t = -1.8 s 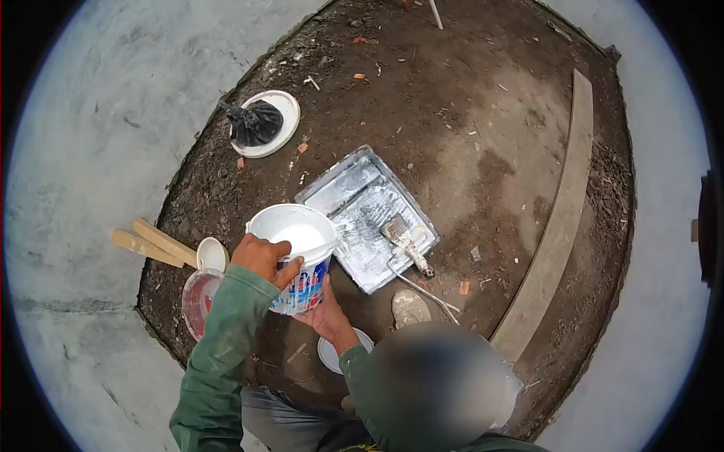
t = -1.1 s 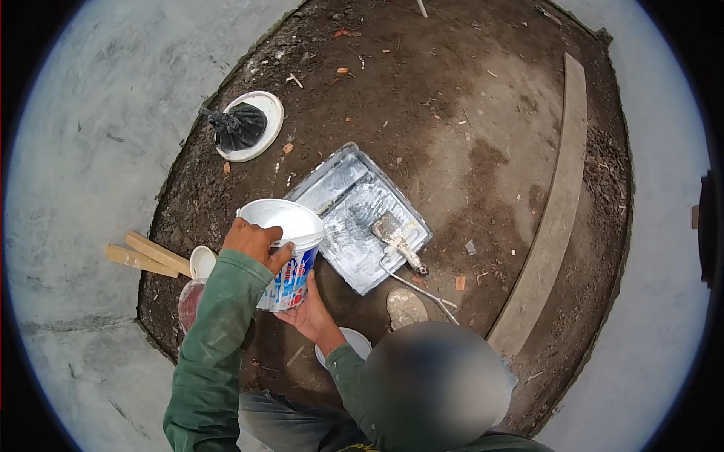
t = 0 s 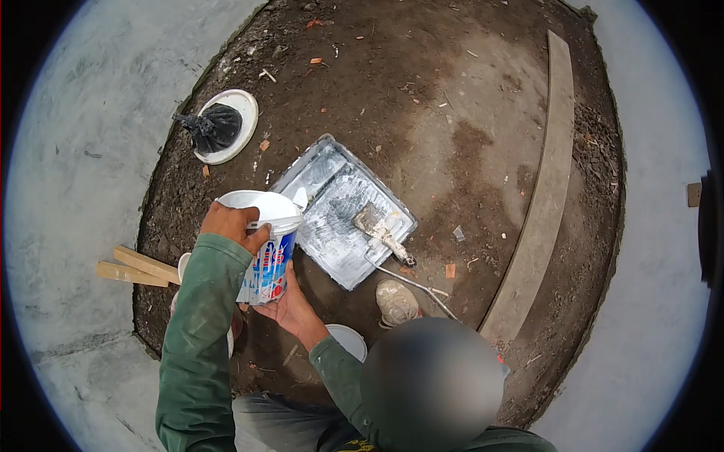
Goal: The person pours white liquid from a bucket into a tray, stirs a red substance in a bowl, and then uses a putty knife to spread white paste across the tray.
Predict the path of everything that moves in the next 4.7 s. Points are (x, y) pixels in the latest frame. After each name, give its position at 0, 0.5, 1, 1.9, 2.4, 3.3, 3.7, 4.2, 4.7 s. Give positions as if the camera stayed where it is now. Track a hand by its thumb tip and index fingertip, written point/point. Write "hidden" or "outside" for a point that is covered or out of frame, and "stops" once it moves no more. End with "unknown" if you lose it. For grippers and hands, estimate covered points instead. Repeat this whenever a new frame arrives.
left hand: (265, 232)/(254, 223) (264, 228)/(253, 220) (264, 227)/(252, 217) (266, 222)/(254, 211) (265, 224)/(253, 212) (266, 222)/(254, 212) (266, 223)/(254, 214) (255, 227)/(243, 221) (237, 244)/(226, 246)

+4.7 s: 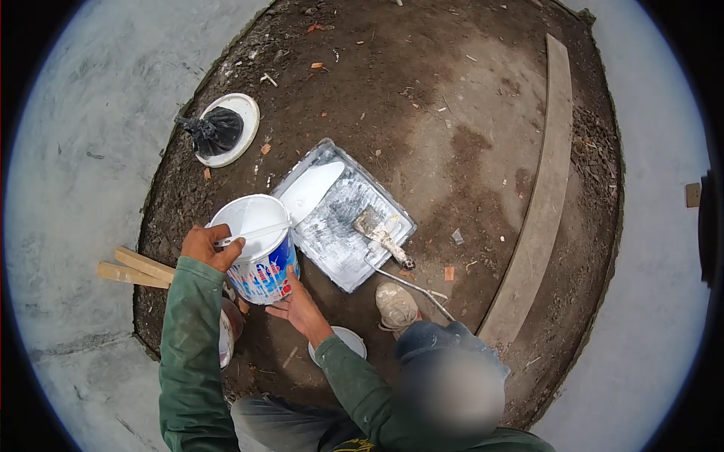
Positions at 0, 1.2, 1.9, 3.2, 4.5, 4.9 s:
white paint bucket with blue label: (256, 246) (243, 265) (234, 266) (227, 270) stops
left hand: (239, 245)/(228, 247) (220, 270)/(214, 270) (213, 272)/(208, 272) (245, 339)/(227, 321) (188, 354)/(195, 351) (185, 356)/(190, 355)
right hand: (291, 267)/(276, 279) (302, 291)/(305, 288) (291, 303)/(292, 299) (300, 308)/(301, 303) (170, 300)/(175, 293) (169, 279)/(170, 267)

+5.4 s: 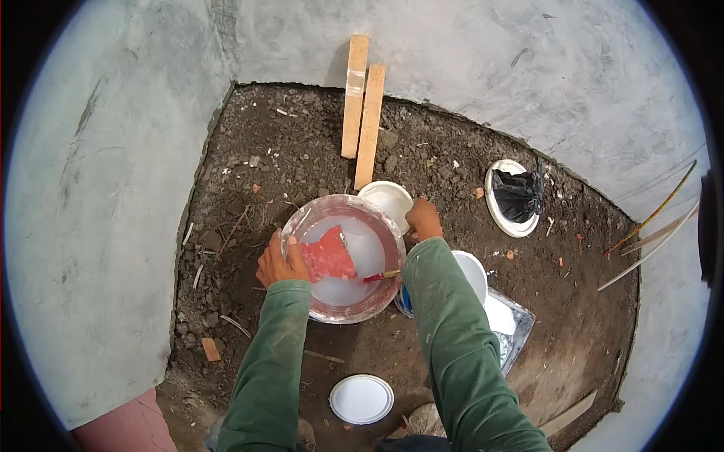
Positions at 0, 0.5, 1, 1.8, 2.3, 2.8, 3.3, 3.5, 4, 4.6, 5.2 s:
cream plastic water dipper: (385, 206) (429, 188) (541, 235) (560, 355) (555, 348) (555, 344) (558, 340) (558, 338) stops
left hand: (293, 240)/(278, 232) (291, 239)/(276, 232) (283, 235)/(272, 227) (382, 414)/(386, 398) (376, 399)/(377, 381) (378, 399)/(377, 382) (371, 398)/(369, 380) stops
right hand: (414, 211)/(417, 208) (457, 200)/(458, 199) (566, 255)/(566, 249) (565, 373)/(566, 369) (558, 367)/(560, 366) (557, 363)/(560, 363) (557, 360)/(561, 361) stops

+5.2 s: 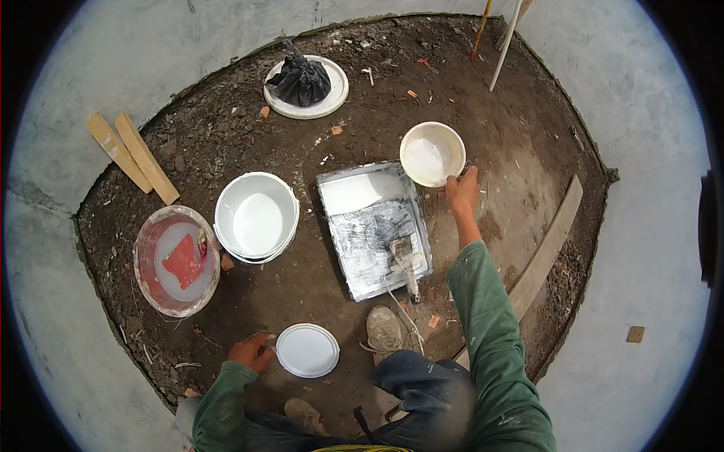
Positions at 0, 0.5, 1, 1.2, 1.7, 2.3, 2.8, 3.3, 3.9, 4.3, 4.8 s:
cream plastic water dipper: (432, 155) (432, 152) (433, 150) (433, 151) (433, 151) (434, 150) (434, 150) (431, 154) (352, 245) (262, 319) (191, 337)
left hand: (274, 352)/(269, 337) (275, 352)/(270, 337) (274, 352)/(269, 337) (274, 352)/(269, 337) (275, 353)/(270, 338) (275, 353)/(270, 338) (275, 353)/(270, 337) (275, 352)/(270, 336) (251, 344)/(253, 339) (213, 345)/(222, 347) (259, 367)/(263, 369)
right hand: (454, 177)/(462, 173) (453, 175)/(463, 172) (453, 173)/(462, 171) (453, 173)/(462, 171) (453, 173)/(463, 170) (454, 173)/(465, 168) (454, 173)/(466, 169) (448, 176)/(456, 172) (387, 239)/(387, 229) (290, 304)/(286, 289) (212, 333)/(211, 319)

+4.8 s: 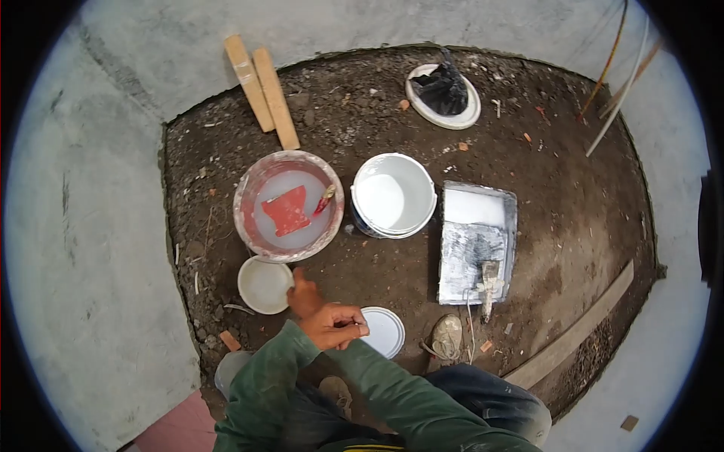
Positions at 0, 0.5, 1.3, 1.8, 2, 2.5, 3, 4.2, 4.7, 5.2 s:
paint-stained brush: (489, 288) (489, 288) (490, 283) (512, 272) (517, 248) (504, 199) (509, 206) (465, 200) (462, 198) (469, 199)
left hand: (367, 333)/(366, 336) (366, 324)/(366, 329) (366, 321)/(360, 320) (367, 316)/(363, 310) (373, 315)/(367, 308) (378, 313)/(372, 305) (377, 320)/(373, 310) stops
right hand: (291, 288)/(296, 274) (303, 298)/(307, 288) (481, 311)/(495, 301) (526, 285)/(522, 283) (530, 256)/(533, 252) (516, 204)/(522, 196) (513, 198)/(519, 195) (469, 191)/(477, 193) (459, 193)/(471, 191) (473, 195)/(476, 196)

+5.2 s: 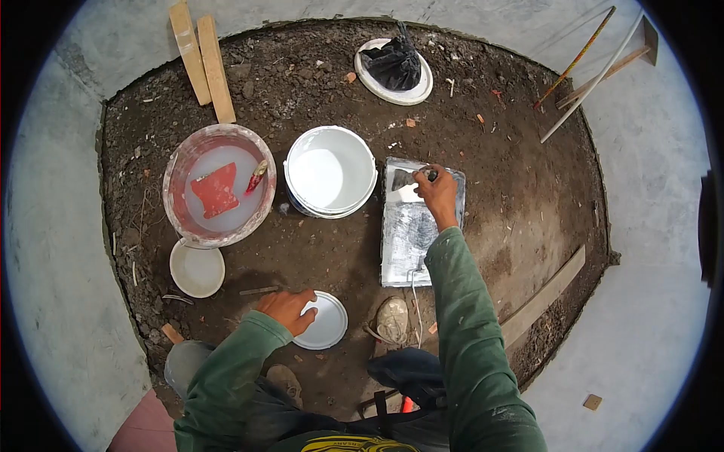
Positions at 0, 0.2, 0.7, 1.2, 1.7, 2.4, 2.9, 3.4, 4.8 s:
paint-stained brush: (414, 177) (420, 176) (414, 175) (435, 180) (451, 184) (461, 187) (465, 186) (470, 192) (436, 181)
right hand: (419, 173)/(422, 175) (426, 171)/(429, 172) (417, 173)/(420, 172) (439, 177)/(446, 173) (458, 180)/(465, 175) (467, 184)/(477, 179) (472, 184)/(481, 180) (472, 190)/(481, 185) (441, 179)/(446, 177)

